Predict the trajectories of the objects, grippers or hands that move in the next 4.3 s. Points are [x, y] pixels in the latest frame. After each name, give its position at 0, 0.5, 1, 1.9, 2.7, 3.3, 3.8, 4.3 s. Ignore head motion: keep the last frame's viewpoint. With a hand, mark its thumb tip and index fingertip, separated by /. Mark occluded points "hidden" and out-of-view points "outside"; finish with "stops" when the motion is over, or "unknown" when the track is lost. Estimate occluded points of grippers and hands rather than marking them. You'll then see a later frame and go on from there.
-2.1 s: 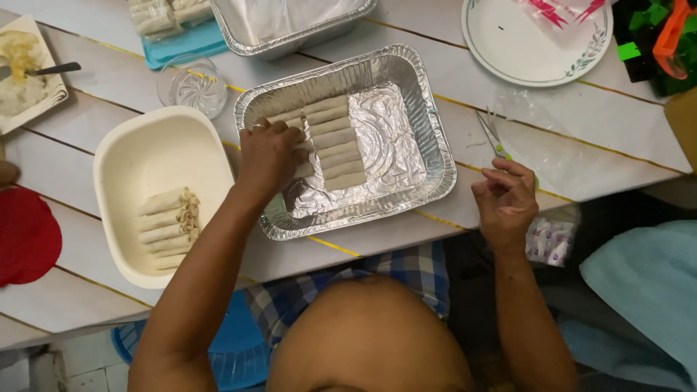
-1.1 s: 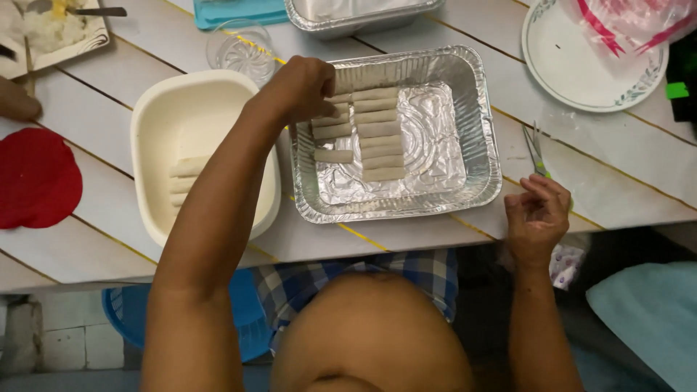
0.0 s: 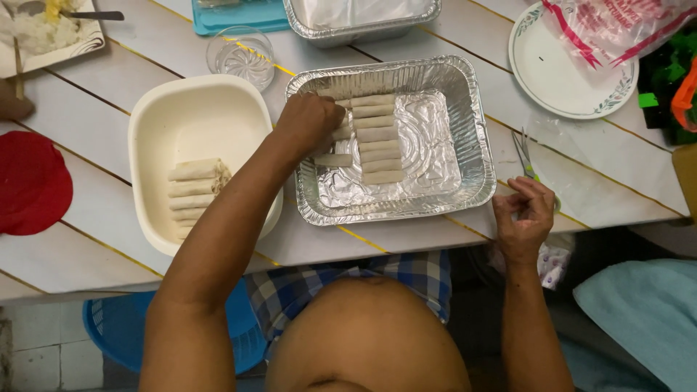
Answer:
spring roll: [333, 160] [333, 160] [337, 160] [335, 144] stops
spring roll: [194, 170] [194, 170] [194, 170] [194, 170] [194, 170] [193, 170] [195, 169] [235, 145]
left hand: [325, 137]/[332, 124] [321, 115]/[320, 104] [324, 156]/[327, 153] [325, 149]/[328, 128] [195, 143]/[184, 121] [176, 172]/[187, 171] [184, 175]/[189, 174] [242, 147]/[232, 150]

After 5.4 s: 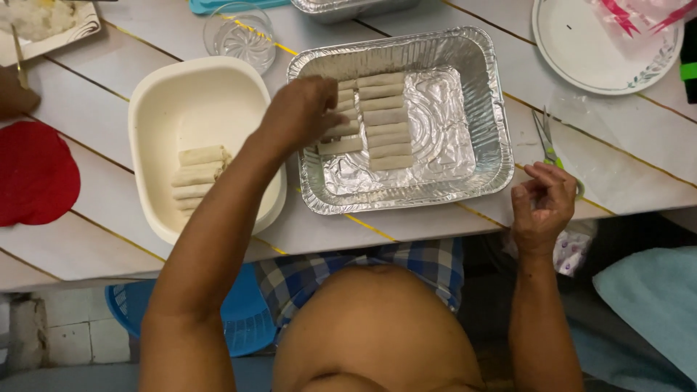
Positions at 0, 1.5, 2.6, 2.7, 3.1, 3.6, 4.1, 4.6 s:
left hand: [343, 121]/[328, 112] [376, 150]/[377, 136] [370, 105]/[355, 99] [364, 121]/[363, 106] [374, 162]/[376, 145] [379, 147]/[377, 139] [370, 83]/[369, 83] [368, 95]/[369, 72]

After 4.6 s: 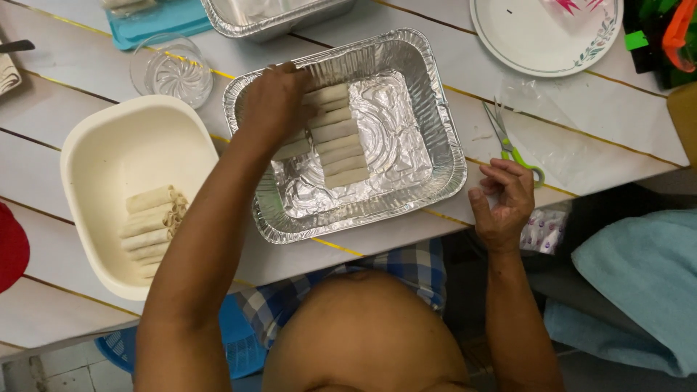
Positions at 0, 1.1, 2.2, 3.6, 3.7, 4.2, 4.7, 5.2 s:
left hand: [313, 111]/[310, 87] [192, 180]/[173, 157] [156, 265]/[142, 261] [182, 255]/[168, 254] [186, 254]/[172, 250] [186, 260]/[172, 256] stops
right hand: [475, 189]/[484, 168] [466, 184]/[476, 166] [464, 185]/[476, 169] [410, 144]/[424, 111] [394, 132]/[391, 100] [355, 138]/[336, 125] [336, 137]/[329, 125] [336, 137]/[331, 128]

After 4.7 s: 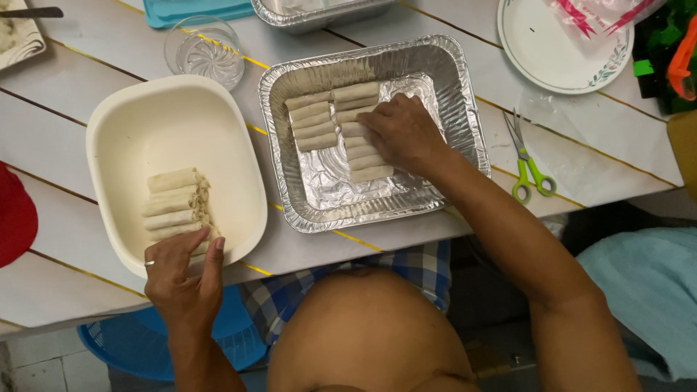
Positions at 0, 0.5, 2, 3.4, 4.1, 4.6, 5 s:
greyish spring roll: [358, 127] [359, 127] [357, 108] stops
right hand: [367, 132]/[361, 120] [365, 132]/[361, 123] [394, 117]/[385, 95] [364, 139]/[362, 140] [365, 115]/[372, 109] [365, 143]/[361, 137] [366, 140]/[362, 138]

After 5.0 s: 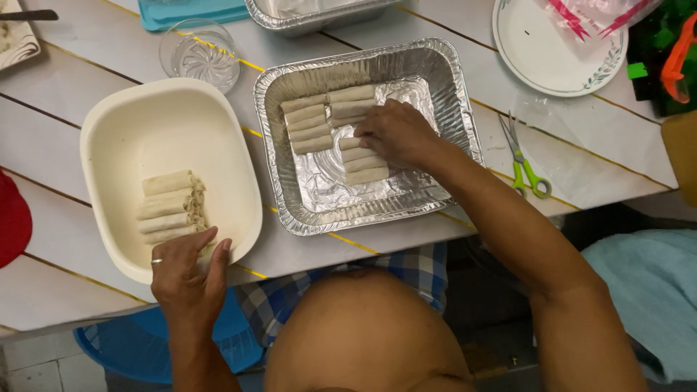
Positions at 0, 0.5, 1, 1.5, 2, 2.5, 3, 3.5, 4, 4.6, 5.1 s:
spring roll: [357, 142] [352, 128] stops
spring roll: [362, 154] [362, 154] [362, 154] [362, 154] [362, 152] [358, 144] [358, 141] stops
spring roll: [365, 164] [365, 164] [365, 164] [365, 164] [365, 163] [362, 156] [361, 155] [359, 148] stops
spring roll: [367, 175] [367, 175] [367, 175] [367, 175] [367, 175] [362, 168] [362, 167] [362, 159] stops
left hand: [225, 241]/[212, 232] [225, 241]/[215, 232] [226, 240]/[214, 231] [225, 243]/[213, 234] [226, 243]/[214, 236] [226, 245]/[216, 236] [229, 243]/[218, 235] [229, 242]/[218, 236] [229, 244]/[219, 235] [228, 242]/[219, 235] [142, 212]/[138, 200]
right hand: [361, 141]/[357, 139] [356, 129]/[357, 121] [380, 137]/[387, 103] [377, 188]/[366, 140] [368, 185]/[360, 143] [361, 179]/[352, 142] [354, 175]/[351, 128] [365, 165]/[358, 131] [370, 174]/[369, 114] [378, 168]/[376, 120] [374, 174]/[377, 116]

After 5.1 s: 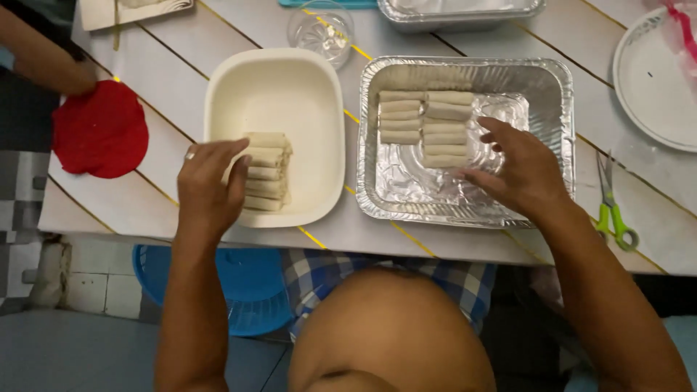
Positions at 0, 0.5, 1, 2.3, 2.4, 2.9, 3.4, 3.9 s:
spring roll: [265, 140] [264, 140] [266, 138] [258, 103] [266, 102] [316, 127] [361, 153] [380, 168]
left hand: [247, 157]/[249, 145] [249, 141]/[242, 154] [253, 139]/[259, 144] [257, 99]/[259, 89] [263, 95]/[263, 85] [319, 122]/[320, 114] [362, 163]/[359, 151] [382, 179]/[378, 160]
right hand: [459, 177]/[478, 121] [480, 198]/[511, 141] [502, 202]/[540, 165] [506, 201]/[539, 168] [507, 200]/[538, 171] [533, 198]/[557, 185] [512, 208]/[538, 192] [489, 218]/[513, 201]

